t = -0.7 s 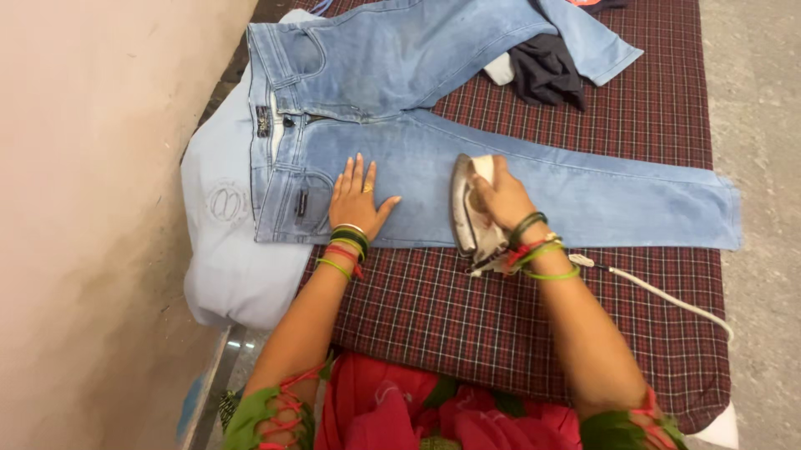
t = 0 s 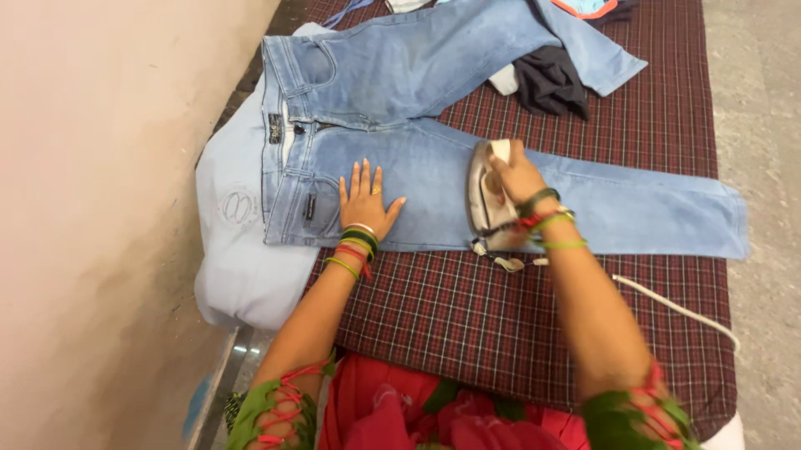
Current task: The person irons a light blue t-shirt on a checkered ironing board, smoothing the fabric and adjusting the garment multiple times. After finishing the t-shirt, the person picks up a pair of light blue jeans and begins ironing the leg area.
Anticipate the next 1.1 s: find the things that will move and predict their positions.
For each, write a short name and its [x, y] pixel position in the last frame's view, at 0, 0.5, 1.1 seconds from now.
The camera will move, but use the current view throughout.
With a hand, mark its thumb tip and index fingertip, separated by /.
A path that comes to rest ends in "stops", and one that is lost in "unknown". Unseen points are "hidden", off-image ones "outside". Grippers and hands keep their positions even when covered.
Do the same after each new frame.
metal clothes iron with white handle: [496, 196] [535, 191] [577, 229]
left hand: [405, 199]/[378, 166] [437, 219]/[424, 183] [436, 226]/[431, 186]
right hand: [492, 155]/[503, 145] [541, 156]/[555, 148] [575, 210]/[590, 181]

